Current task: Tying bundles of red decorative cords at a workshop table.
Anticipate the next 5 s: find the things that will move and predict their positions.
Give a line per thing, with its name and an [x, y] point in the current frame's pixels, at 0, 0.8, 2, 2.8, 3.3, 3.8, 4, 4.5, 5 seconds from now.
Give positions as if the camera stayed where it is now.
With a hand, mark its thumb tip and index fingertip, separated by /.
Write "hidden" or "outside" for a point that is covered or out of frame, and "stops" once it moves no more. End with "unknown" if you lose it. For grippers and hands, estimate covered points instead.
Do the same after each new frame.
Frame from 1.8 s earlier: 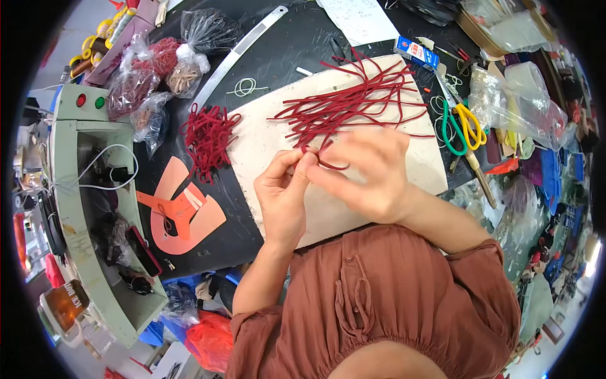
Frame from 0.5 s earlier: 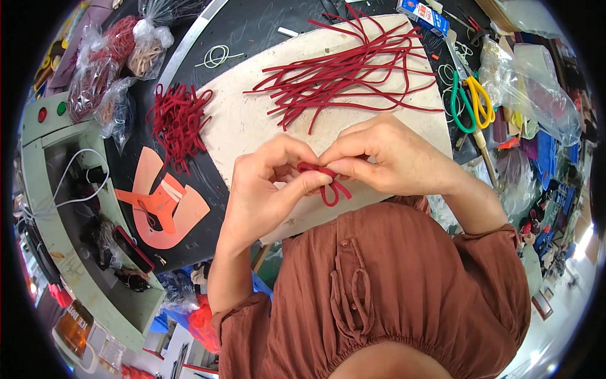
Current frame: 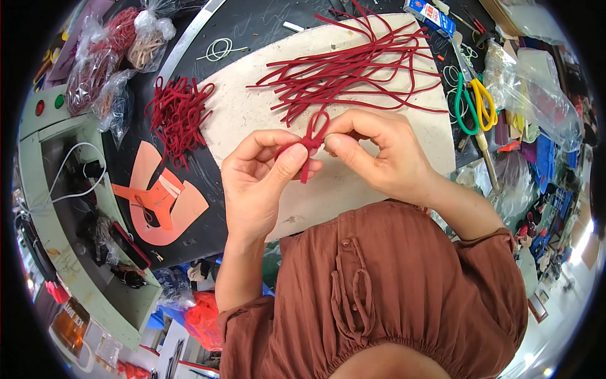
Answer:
red cord: [311, 142] [300, 141] [298, 144] [314, 133] [333, 186] [309, 159] [317, 154] [313, 152] hidden
left hand: [297, 151]/[296, 142] [291, 152]/[288, 128] [274, 145]/[280, 137] [264, 133]/[287, 121] [337, 195]/[334, 200] [313, 171]/[323, 151] [314, 163]/[314, 141] [304, 163]/[301, 142] [174, 147]/[158, 133]
right hand: [335, 142]/[332, 138] [320, 138]/[312, 143] [315, 152]/[320, 147] [334, 125]/[331, 127] [340, 177]/[335, 184] [335, 154]/[334, 145] [329, 140]/[325, 147] [331, 133]/[325, 138] [348, 93]/[347, 84]

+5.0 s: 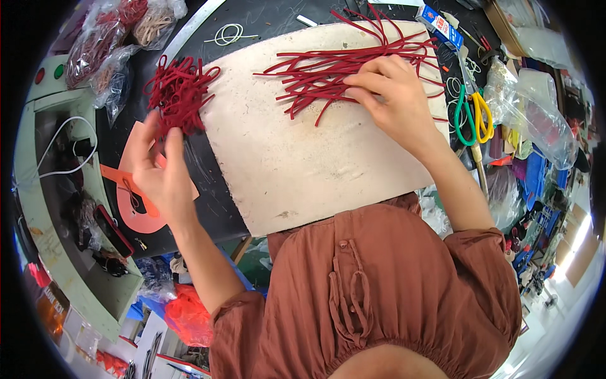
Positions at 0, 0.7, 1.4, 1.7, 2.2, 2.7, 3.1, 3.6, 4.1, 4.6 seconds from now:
red cord: hidden [328, 116] [305, 106] [308, 112] [319, 127] [302, 115] [299, 117] [320, 171] [307, 118] [312, 144]
left hand: [173, 129]/[157, 113] [301, 129]/[312, 103] [293, 117]/[275, 103] [299, 121]/[290, 89] [302, 139]/[304, 126] [296, 136]/[284, 111] [291, 133]/[293, 114] [305, 170]/[313, 160] [295, 126]/[295, 114] [308, 145]/[306, 128]
right hand: [355, 92]/[356, 83] [344, 119]/[342, 117] [318, 121]/[312, 107] [322, 125]/[319, 115] [340, 121]/[338, 112] [317, 120]/[319, 110] [325, 118]/[328, 99] [335, 110]/[316, 103] [337, 159]/[317, 145] [318, 144]/[319, 134]

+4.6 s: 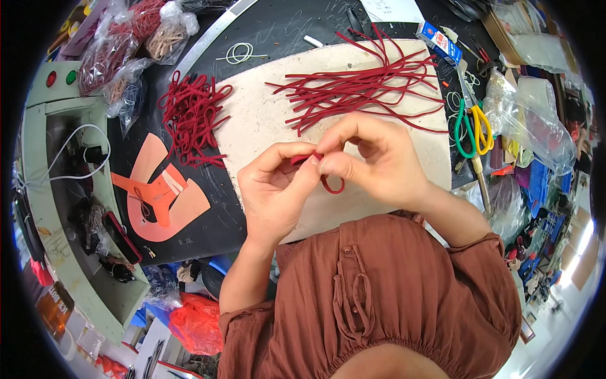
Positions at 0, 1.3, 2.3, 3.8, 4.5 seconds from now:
red cord: [320, 161] [318, 155] [318, 156] [314, 147] [307, 155]
left hand: [317, 162]/[315, 146] [300, 161]/[301, 147] [309, 170]/[308, 145] [300, 150]/[302, 138] [275, 145]/[285, 147]
right hand: [326, 162]/[327, 152] [334, 157]/[329, 153] [333, 146]/[325, 147] [332, 154]/[329, 149] [327, 163]/[330, 160]

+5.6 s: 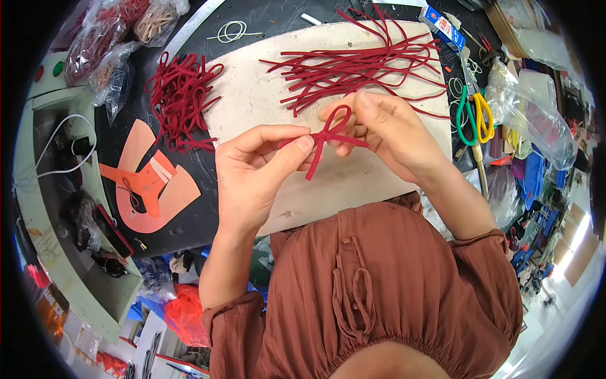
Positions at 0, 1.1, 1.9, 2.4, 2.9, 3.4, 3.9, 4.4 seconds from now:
red cord: [324, 135] [318, 150] hidden hidden hidden hidden hidden hidden
red cord: hidden hidden [311, 95] [318, 110] [311, 116] [323, 114] [324, 113] [323, 104]
left hand: [303, 143]/[302, 129] [313, 151]/[318, 152] [266, 102]/[272, 79] [290, 129]/[280, 121] [286, 119]/[277, 108] [317, 128]/[306, 115] [287, 129]/[276, 113] [302, 127]/[294, 108]
right hand: [342, 112]/[333, 121] [337, 147]/[338, 148] [353, 96]/[346, 100] [358, 106]/[356, 92] [340, 119]/[339, 106] [334, 117]/[334, 120] [345, 139]/[341, 133] [352, 107]/[348, 101]

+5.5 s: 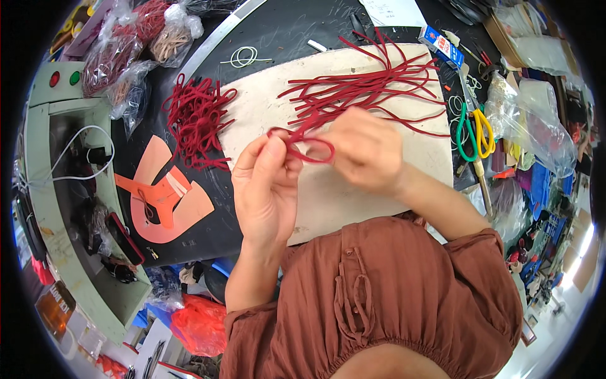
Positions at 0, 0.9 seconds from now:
red cord: [301, 143] [311, 155]
left hand: [263, 148]/[274, 136] [317, 160]/[315, 144]
right hand: [326, 149]/[319, 139] [325, 160]/[322, 153]

